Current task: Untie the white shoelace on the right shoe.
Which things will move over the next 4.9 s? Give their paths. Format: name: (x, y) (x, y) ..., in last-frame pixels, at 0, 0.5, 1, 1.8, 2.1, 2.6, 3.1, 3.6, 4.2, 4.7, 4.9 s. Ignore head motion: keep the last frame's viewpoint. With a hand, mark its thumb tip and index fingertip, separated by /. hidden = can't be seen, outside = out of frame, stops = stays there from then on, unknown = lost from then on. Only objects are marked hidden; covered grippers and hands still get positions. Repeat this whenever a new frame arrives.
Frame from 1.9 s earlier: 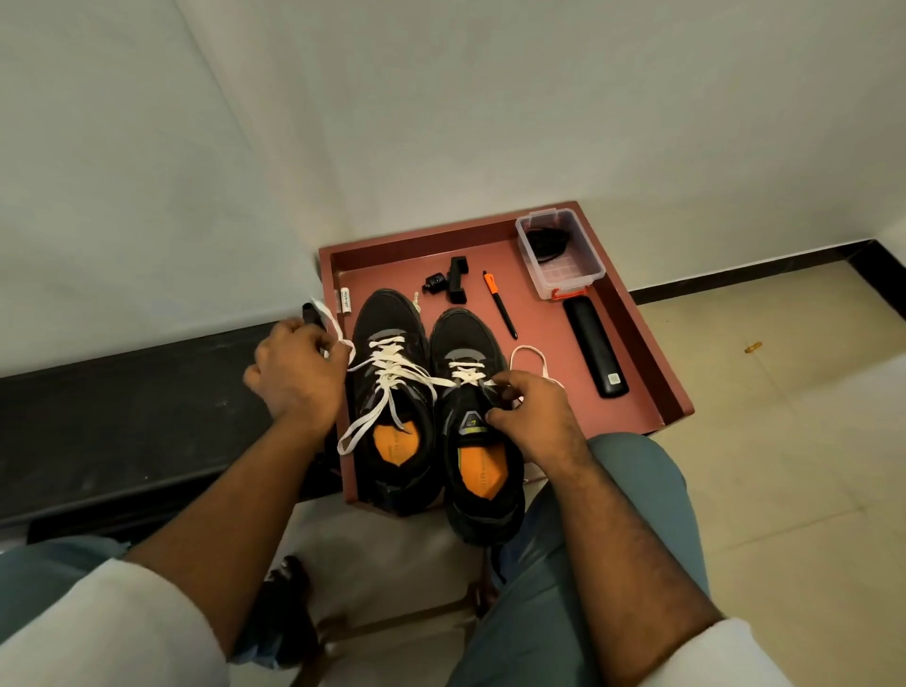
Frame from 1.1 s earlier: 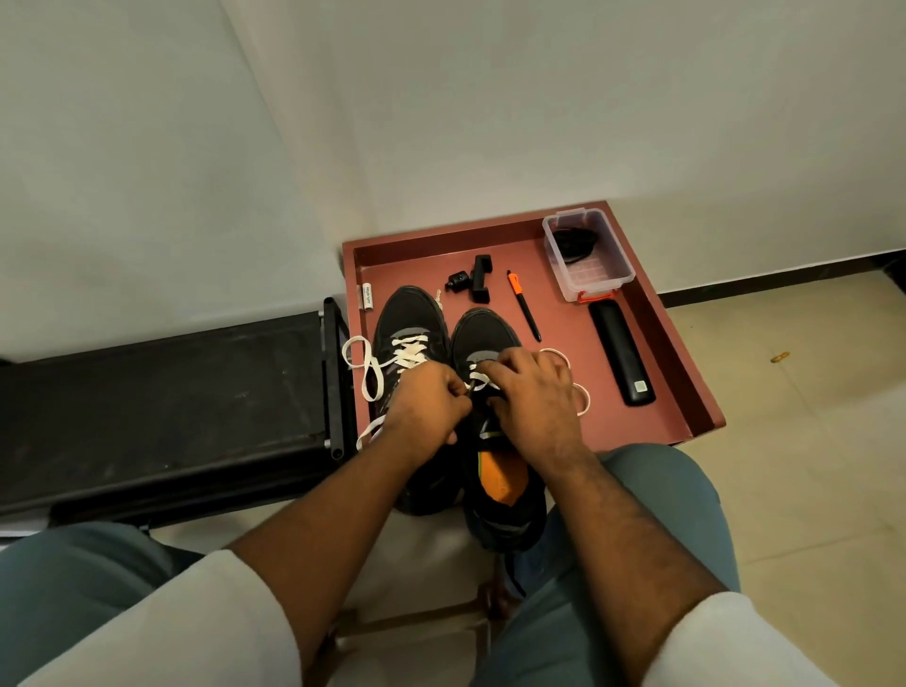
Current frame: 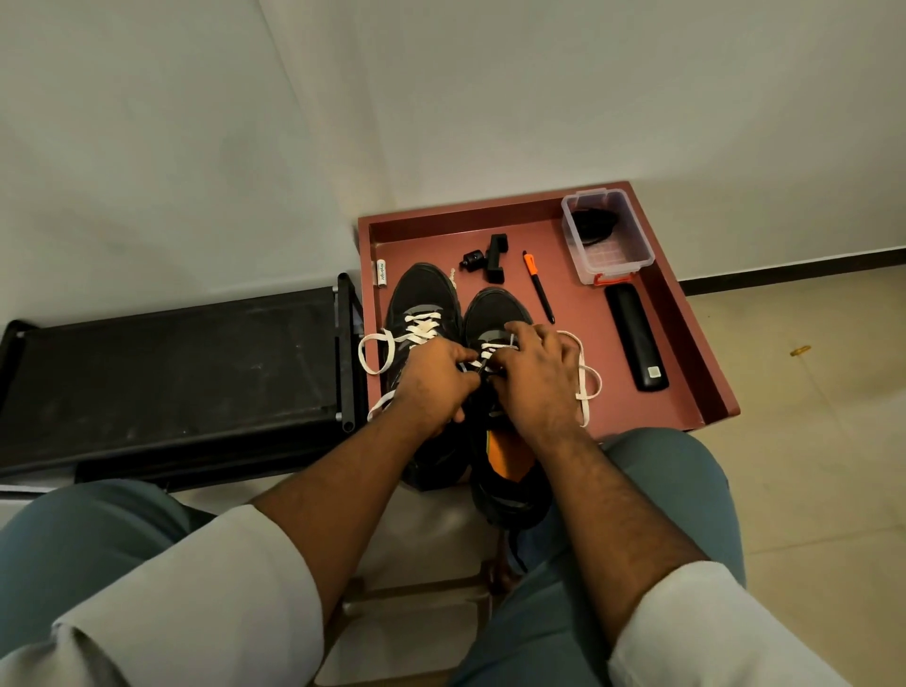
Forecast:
white shoelace: (497, 356) (528, 359) (552, 357) (554, 366) (545, 351) (535, 352) (544, 352) (542, 352) (511, 354) (501, 348) (455, 340)
left hand: (472, 374)/(476, 350) (473, 374)/(475, 356) (473, 377)/(478, 363) (482, 374)/(487, 361) (500, 357)/(506, 353) (482, 345)/(487, 352) (507, 348)/(506, 352) (504, 364)/(506, 350) (462, 326)/(460, 302) (445, 303)/(446, 296) (289, 269)/(288, 270)
right hand: (493, 372)/(490, 351) (563, 335)/(577, 307) (620, 328)/(626, 322) (599, 334)/(633, 322) (514, 379)/(518, 358) (525, 380)/(521, 359) (525, 378)/(522, 368) (526, 377)/(520, 362) (523, 378)/(520, 373) stops

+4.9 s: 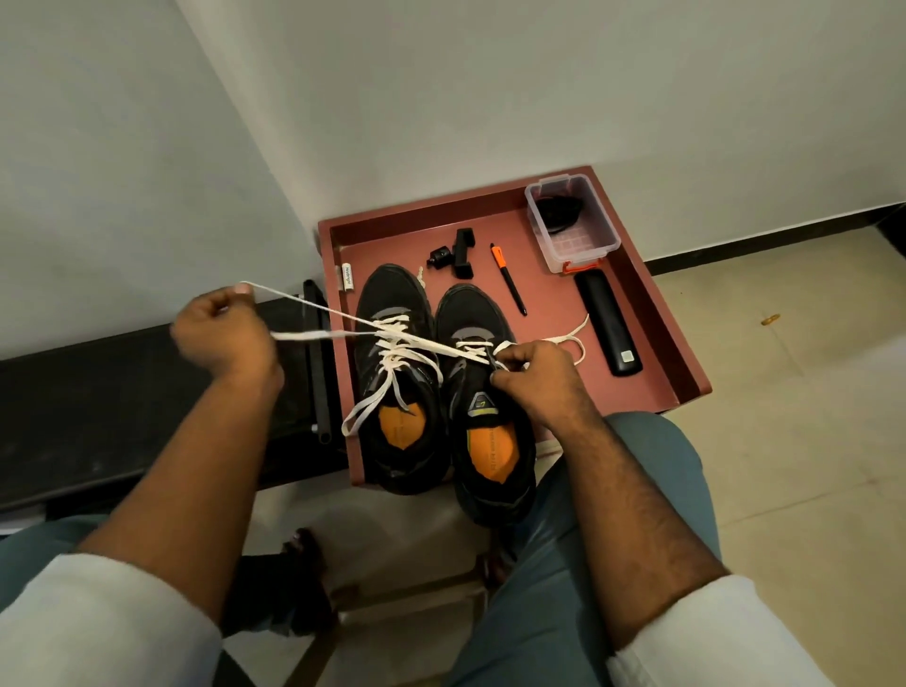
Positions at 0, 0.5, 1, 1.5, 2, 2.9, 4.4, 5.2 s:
white shoelace: (425, 341) (488, 354) (465, 348) (480, 347) (477, 346) (480, 336) (502, 335) (490, 345)
left hand: (243, 283)/(242, 284) (481, 356)/(479, 355) (404, 329)/(394, 283) (478, 377)/(488, 340) (499, 374)/(467, 313) stops
right hand: (497, 377)/(494, 371) (494, 374)/(492, 358) (491, 374)/(492, 367) (500, 334)/(494, 328) (493, 338)/(487, 339) (494, 328)/(489, 328) (494, 337)/(497, 338) (500, 343)/(490, 334)

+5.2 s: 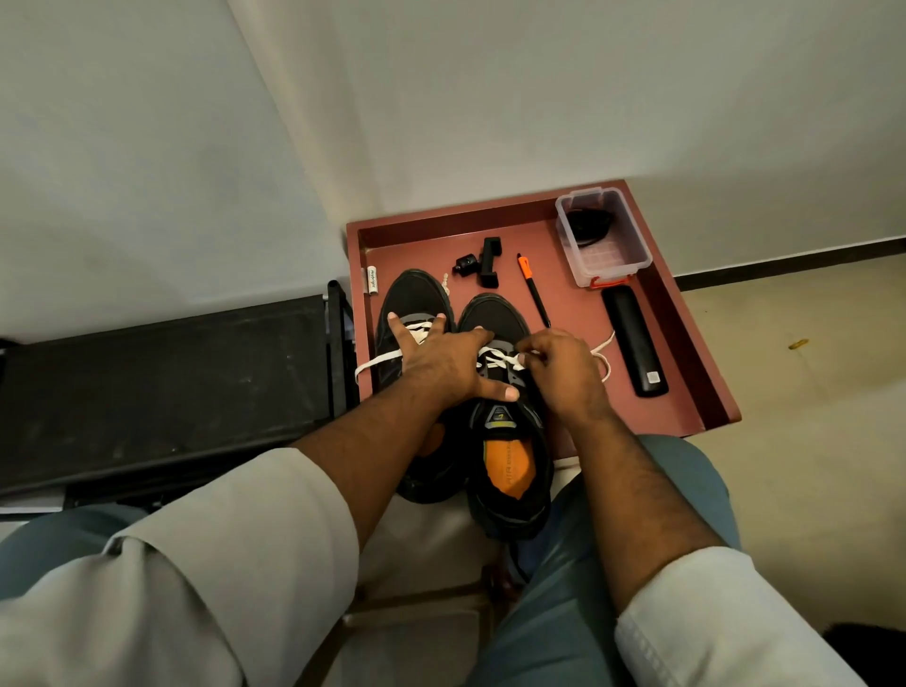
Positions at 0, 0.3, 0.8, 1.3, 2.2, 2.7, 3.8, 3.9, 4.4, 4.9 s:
white shoelace: (514, 358) (535, 358) (526, 357) (556, 357) (576, 355) (436, 305) (448, 315) (443, 315) (435, 316) (436, 303)
left hand: (517, 393)/(490, 329) (517, 392)/(491, 328) (516, 392)/(490, 330) (517, 392)/(489, 329) (485, 345)/(486, 344) (320, 254)/(318, 250) (467, 345)/(467, 331) (467, 351)/(465, 345) (324, 279)/(325, 274) (413, 301)/(423, 304)
right hand: (525, 357)/(515, 347) (584, 325)/(582, 318) (532, 350)/(527, 349) (543, 349)/(531, 325) (500, 375)/(510, 369) (508, 379)/(509, 363) (506, 377)/(508, 355) (508, 378)/(510, 355) stops

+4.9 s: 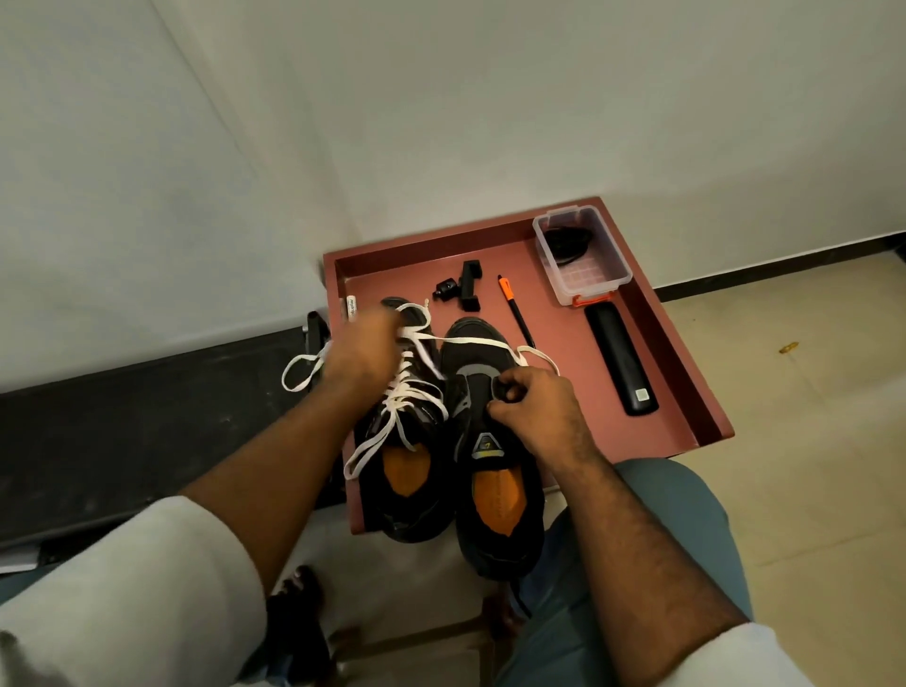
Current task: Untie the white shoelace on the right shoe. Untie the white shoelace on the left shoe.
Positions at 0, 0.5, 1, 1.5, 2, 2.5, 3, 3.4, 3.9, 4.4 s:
black sneaker with orange insole: (488, 446) (489, 445) (492, 450) (492, 450) (492, 450) (489, 447) (525, 388) stops
black sneaker with orange insole: (403, 419) (403, 419) (403, 419) (403, 419) (403, 419) (404, 421) (409, 423) (416, 449) (408, 472) (407, 475)
white shoelace: (408, 336) (413, 334) (595, 304) (625, 357) (584, 378) stops
white shoelace: (399, 399) (399, 399) (399, 399) (399, 399) (399, 399) (399, 399) (399, 399) (395, 426) (383, 469) (380, 478)
left hand: (389, 331)/(400, 333) (436, 353)/(442, 357) (691, 156)/(725, 69) (593, 338)/(603, 327) (542, 360)/(565, 332) (462, 404)/(445, 364) (449, 420)/(434, 384) (436, 472)/(434, 406) (406, 490)/(392, 460) (383, 496)/(389, 473)
right hand: (491, 402)/(496, 375) (502, 375)/(508, 369) (522, 310)/(520, 312) (612, 308)/(611, 314) (598, 363)/(594, 336) (479, 449)/(485, 380) (540, 385)/(532, 324) (451, 417)/(436, 390) (426, 471)/(415, 429) (416, 483)/(419, 457)

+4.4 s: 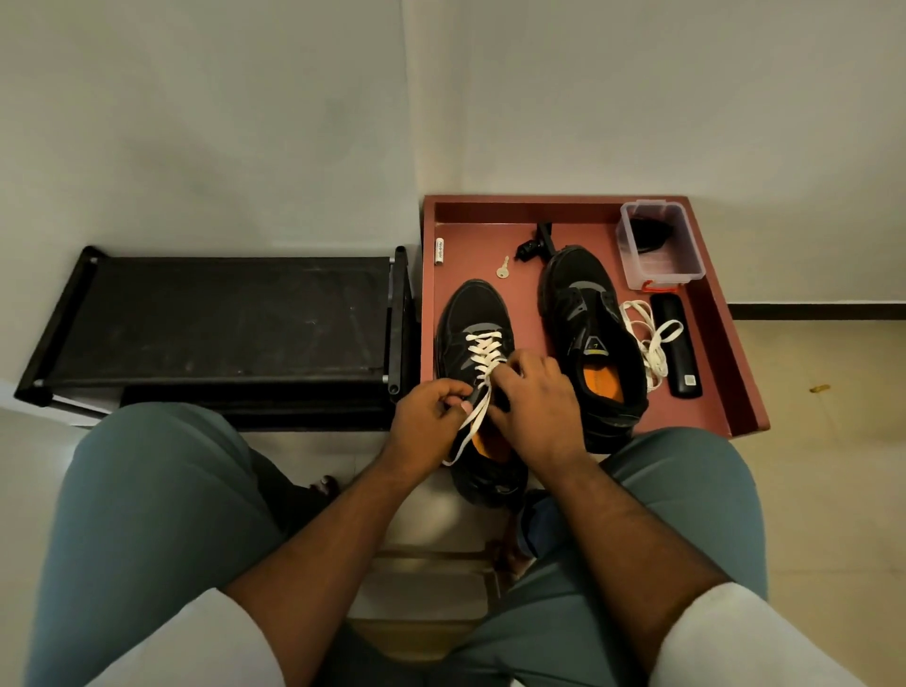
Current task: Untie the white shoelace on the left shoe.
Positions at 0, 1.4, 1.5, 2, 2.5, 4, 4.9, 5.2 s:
left hand: (461, 403)/(468, 387) (292, 355)/(272, 355) (381, 363)/(374, 342) (482, 394)/(485, 376) (437, 375)/(444, 369) (500, 391)/(502, 359) (387, 363)/(387, 362) (508, 396)/(502, 360)
right hand: (490, 399)/(496, 379) (583, 344)/(605, 309) (529, 364)/(529, 344) (499, 382)/(496, 368) (532, 366)/(538, 370) (516, 387)/(507, 381) (524, 381)/(518, 379) (521, 383)/(516, 376)

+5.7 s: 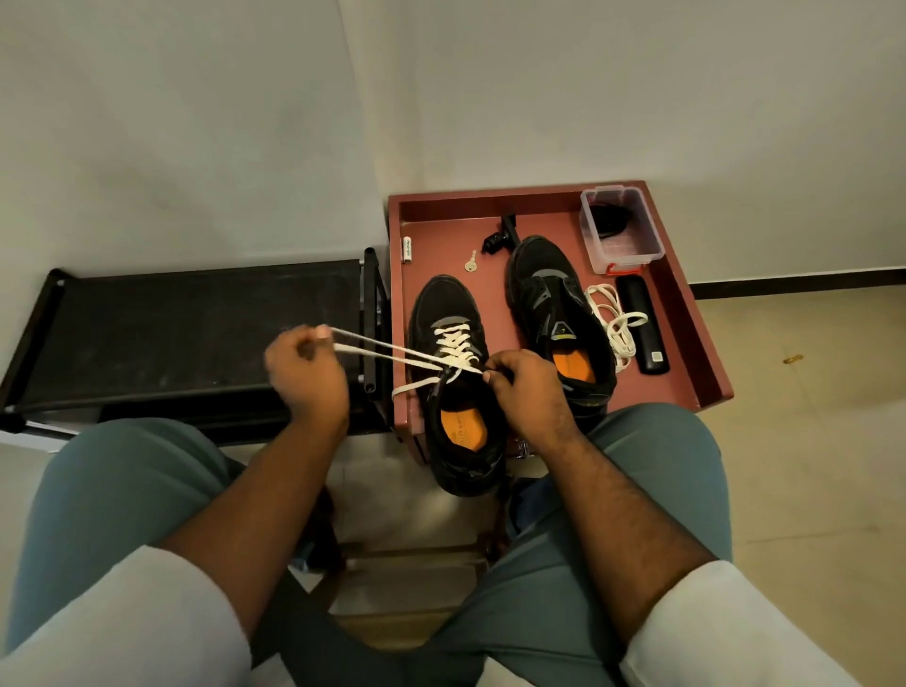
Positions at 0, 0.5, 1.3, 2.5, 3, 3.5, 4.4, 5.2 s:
white shoelace: (439, 354) (463, 349) (451, 350) (460, 353) (453, 350) stops
left hand: (325, 334)/(322, 330) (473, 375)/(472, 356) (428, 373)/(419, 374) (434, 379)/(438, 370) (431, 378)/(433, 369) (430, 379)/(433, 370) (427, 351)/(431, 352) (434, 347)/(435, 350)
right hand: (490, 369)/(485, 368) (489, 370)/(484, 364) (467, 383)/(458, 352) (499, 347)/(502, 344) (447, 384)/(451, 374) (462, 380)/(468, 337) (473, 378)/(471, 357) (476, 375)/(473, 358)

